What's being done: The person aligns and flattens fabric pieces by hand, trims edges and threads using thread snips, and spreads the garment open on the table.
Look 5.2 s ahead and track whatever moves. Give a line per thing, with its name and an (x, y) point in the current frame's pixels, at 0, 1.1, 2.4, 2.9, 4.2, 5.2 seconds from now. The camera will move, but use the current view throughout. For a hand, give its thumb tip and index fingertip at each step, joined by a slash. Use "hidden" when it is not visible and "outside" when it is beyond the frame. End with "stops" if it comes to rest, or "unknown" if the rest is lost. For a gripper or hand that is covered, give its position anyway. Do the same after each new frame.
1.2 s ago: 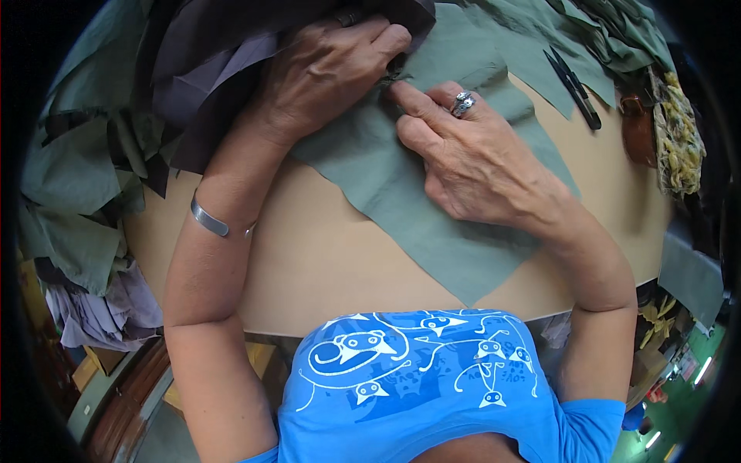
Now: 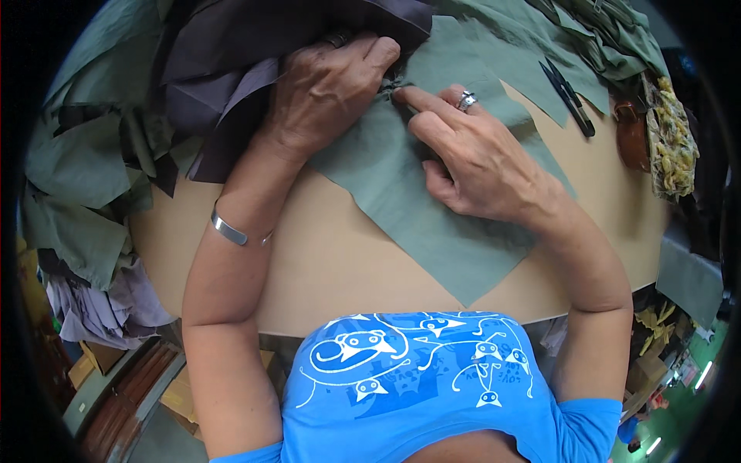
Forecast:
green and dark purple garment: (365, 116) (362, 85) (305, 54) (309, 49) (330, 111) (355, 91)
left hand: (373, 59)/(386, 48) (364, 59)/(382, 45) (190, 85)/(255, 45) (208, 101)/(261, 67) (190, 47)/(202, 3) (142, 132)/(100, 110)
right hand: (436, 153)/(426, 131) (475, 123)/(446, 99) (494, 19)/(433, 24) (446, 26)/(423, 40) (585, 39)/(582, 25) (623, 67)/(636, 44)

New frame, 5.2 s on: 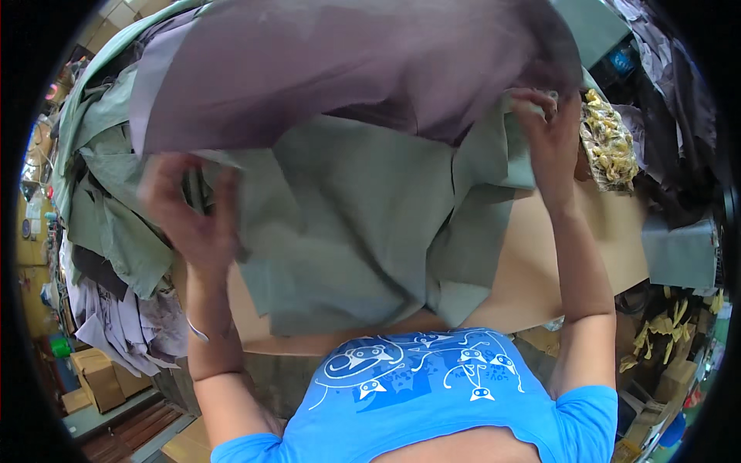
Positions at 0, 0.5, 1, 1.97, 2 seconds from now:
green and dark purple garment: (365, 156) (352, 198) (360, 159) (385, 202) (381, 200)
left hand: (218, 171)/(189, 143) (270, 226)/(272, 204) outside (275, 231)/(286, 197) (271, 249)/(285, 213)
right hand: (536, 100)/(546, 75) (450, 260)/(437, 233) (397, 257)/(373, 248) (483, 222)/(467, 190) (499, 211)/(475, 188)

